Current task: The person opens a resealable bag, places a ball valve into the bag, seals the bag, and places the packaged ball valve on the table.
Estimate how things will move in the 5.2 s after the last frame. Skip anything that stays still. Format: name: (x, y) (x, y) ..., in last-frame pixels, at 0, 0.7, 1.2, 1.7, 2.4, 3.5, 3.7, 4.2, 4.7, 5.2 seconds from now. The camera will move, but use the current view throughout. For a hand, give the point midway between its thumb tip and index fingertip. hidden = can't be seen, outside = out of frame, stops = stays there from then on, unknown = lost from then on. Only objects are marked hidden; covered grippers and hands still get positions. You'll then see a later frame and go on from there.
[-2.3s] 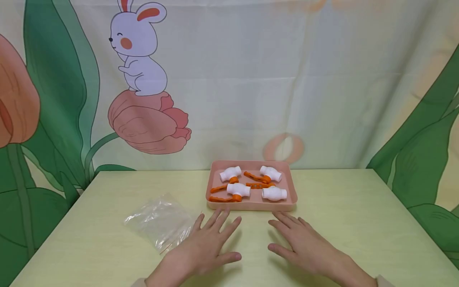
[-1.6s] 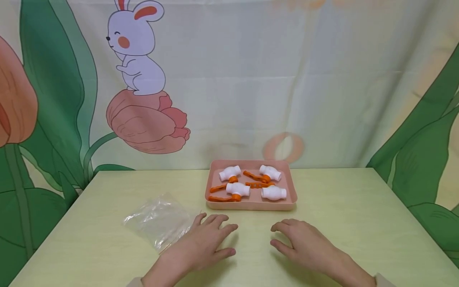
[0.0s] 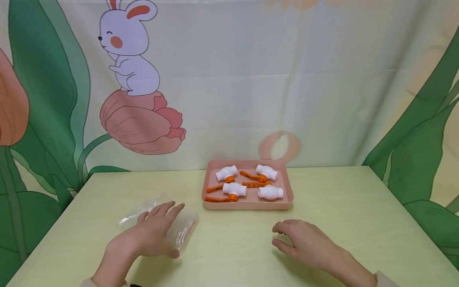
clear resealable plastic bag: (162, 224) (164, 224) (166, 225) (166, 225) (170, 227) (189, 227) (197, 228) (214, 230) (228, 234) (232, 237)
left hand: (184, 219) (178, 219) (183, 220) (183, 219) (186, 218) (201, 218) (206, 220) (219, 221) (231, 227) (235, 229)
right hand: (264, 229) (264, 230) (265, 230) (265, 230) (265, 231) (262, 230) (261, 230) (256, 231) (250, 234) (246, 232)

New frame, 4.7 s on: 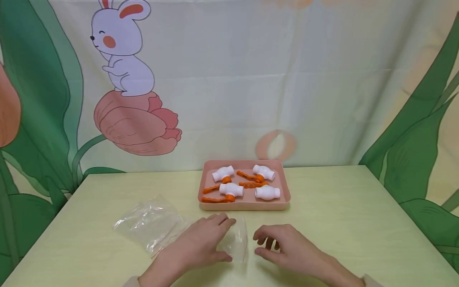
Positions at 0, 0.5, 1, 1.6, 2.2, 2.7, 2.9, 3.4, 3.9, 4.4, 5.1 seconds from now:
clear resealable plastic bag: (224, 236) (228, 238) (230, 238) (231, 238) (233, 237) (234, 235) (234, 234) (235, 236) (234, 235) (234, 233) (233, 231)
left hand: (228, 228) (232, 230) (234, 228) (235, 226) (237, 227) (228, 224) (227, 225) (227, 226) (228, 226) (229, 225) (224, 223)
right hand: (247, 235) (243, 233) (243, 231) (241, 228) (242, 229) (245, 226) (246, 227) (249, 223) stops

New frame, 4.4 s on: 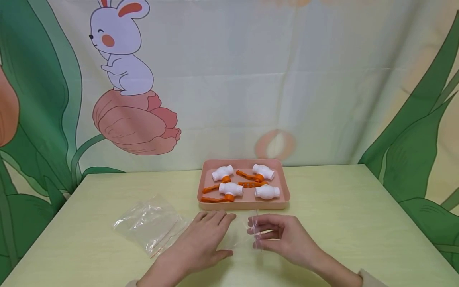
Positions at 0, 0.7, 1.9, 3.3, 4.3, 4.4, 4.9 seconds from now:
right hand: (243, 223) (245, 221) (248, 219) (250, 219) (262, 194) (263, 191) (262, 185)

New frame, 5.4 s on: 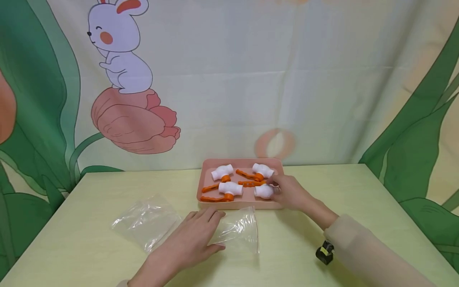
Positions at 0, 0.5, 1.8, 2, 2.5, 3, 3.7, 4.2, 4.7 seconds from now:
clear resealable plastic bag: (232, 230) (232, 229) (232, 230) (232, 230) (231, 230) (231, 229) (229, 227) (226, 222) (222, 217)
white ball valve with orange handle: (265, 191) (265, 191) (263, 184) (263, 183) (262, 184) (268, 189) (274, 189) (275, 194) (277, 201)
left hand: (221, 221) (221, 221) (220, 221) (221, 222) (220, 220) (220, 219) (218, 219) (217, 213) (212, 210)
right hand: (258, 184) (257, 185) (261, 180) (261, 179) (261, 178) (266, 182) (272, 183) (274, 187) (276, 194)

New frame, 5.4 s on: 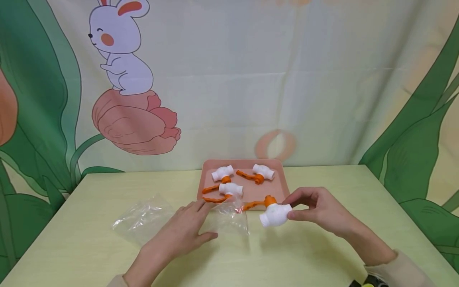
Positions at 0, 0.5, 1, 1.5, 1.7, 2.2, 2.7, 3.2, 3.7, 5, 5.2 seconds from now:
clear resealable plastic bag: (223, 218) (227, 222) (229, 224) (230, 224) (230, 224) (230, 222) (227, 222) (225, 227) (226, 229) (230, 229) (232, 230)
white ball valve with orange handle: (274, 212) (270, 213) (266, 215) (263, 215) (264, 215) (264, 217) (260, 218) (257, 222) (256, 225) (247, 229) (245, 230)
left hand: (213, 211) (221, 213) (223, 214) (222, 213) (221, 214) (223, 213) (223, 212) (228, 214) (233, 217) (238, 217) (239, 218)
right hand: (274, 202) (270, 202) (266, 205) (264, 205) (265, 206) (266, 209) (263, 210) (260, 213) (259, 215) (253, 221) (250, 221)

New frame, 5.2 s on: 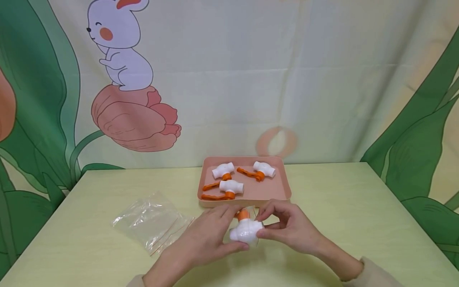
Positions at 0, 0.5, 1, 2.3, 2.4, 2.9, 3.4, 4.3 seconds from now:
clear resealable plastic bag: (232, 228) (233, 229) (234, 230) (243, 227) (244, 227) (250, 232) (253, 234) (248, 230)
white ball valve with orange handle: (246, 228) (244, 228) (245, 229) (247, 229) (247, 229) (250, 236) (253, 238) (247, 230)
left hand: (240, 216) (238, 218) (239, 217) (245, 213) (246, 214) (245, 220) (242, 213) (237, 207)
right hand: (251, 219) (250, 210) (247, 214) (249, 210) (249, 209) (249, 210) (248, 210) (247, 214)

